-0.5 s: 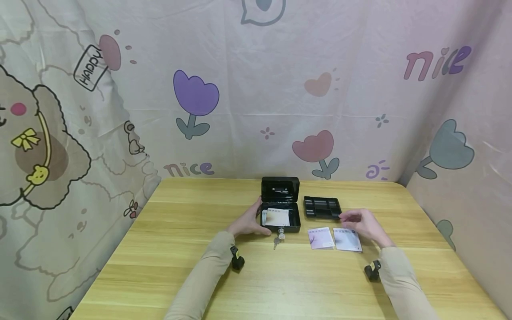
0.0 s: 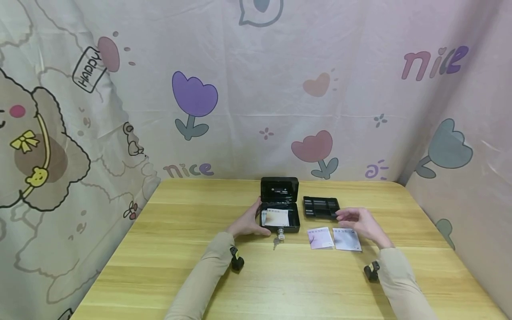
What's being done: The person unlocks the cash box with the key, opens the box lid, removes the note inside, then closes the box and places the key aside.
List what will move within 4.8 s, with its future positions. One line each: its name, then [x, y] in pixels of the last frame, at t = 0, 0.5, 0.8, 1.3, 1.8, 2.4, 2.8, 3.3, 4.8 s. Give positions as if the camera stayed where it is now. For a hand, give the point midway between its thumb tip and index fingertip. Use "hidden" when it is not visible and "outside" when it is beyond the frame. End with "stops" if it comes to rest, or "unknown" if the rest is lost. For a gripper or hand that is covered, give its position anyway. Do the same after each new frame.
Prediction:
right hand: [334, 221] [329, 219] [319, 218] [299, 216] [282, 213] [271, 212] [270, 214] stops

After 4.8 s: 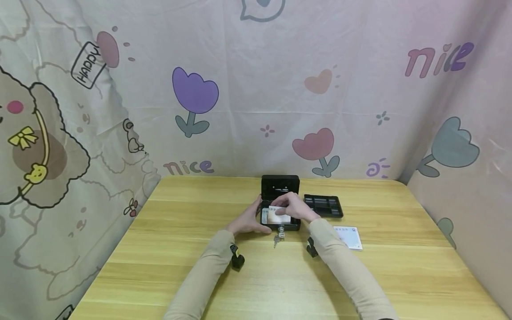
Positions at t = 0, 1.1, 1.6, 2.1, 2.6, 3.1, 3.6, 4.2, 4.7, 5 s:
folded orange banknote: [279, 215] [284, 206] [299, 209] [324, 216] [350, 220] [367, 225] [373, 230] [374, 235] stops
right hand: [268, 211] [276, 197] [289, 200] [315, 207] [342, 211] [358, 216] [363, 221] [364, 228] stops

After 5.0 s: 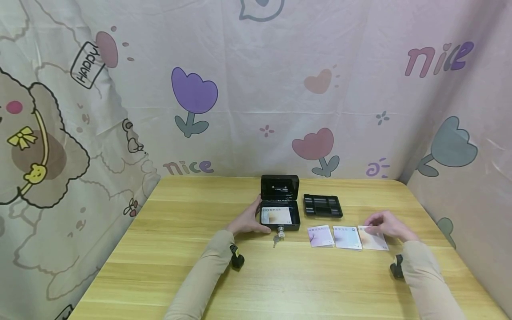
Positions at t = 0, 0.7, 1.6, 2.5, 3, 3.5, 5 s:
right hand: [364, 231] [363, 233] [359, 227] [332, 217] [317, 216] [297, 215] [271, 214]

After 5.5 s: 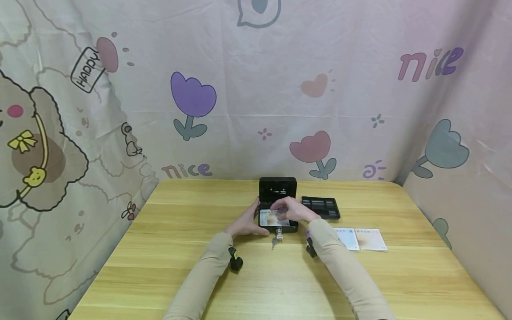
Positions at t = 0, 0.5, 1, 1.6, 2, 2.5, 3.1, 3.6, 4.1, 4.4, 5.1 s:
folded orange banknote: [277, 219] [277, 219] [277, 218] [278, 218] [278, 218] [279, 218] [280, 217] [281, 213] [286, 214] [295, 218] [333, 225]
right hand: [269, 216] [269, 218] [268, 218] [268, 216] [268, 214] [269, 212] [270, 212] [272, 206] [277, 207] [286, 211] [325, 219]

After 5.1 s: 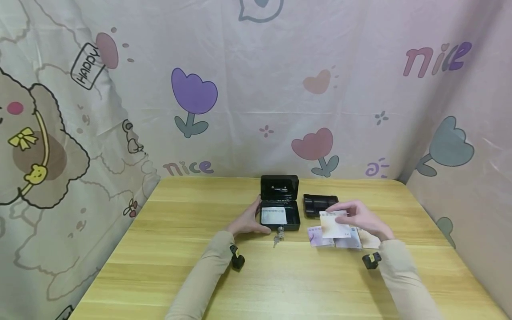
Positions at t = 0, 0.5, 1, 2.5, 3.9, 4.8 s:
folded orange banknote: [335, 224] [364, 223] [386, 226] [399, 237] stops
right hand: [328, 218] [357, 216] [379, 218] [393, 234] [370, 212] [315, 207]

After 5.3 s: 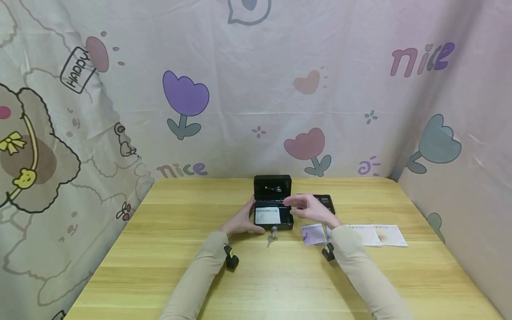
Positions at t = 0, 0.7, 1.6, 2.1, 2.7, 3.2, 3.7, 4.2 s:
right hand: [282, 208] [265, 211] [263, 214] stops

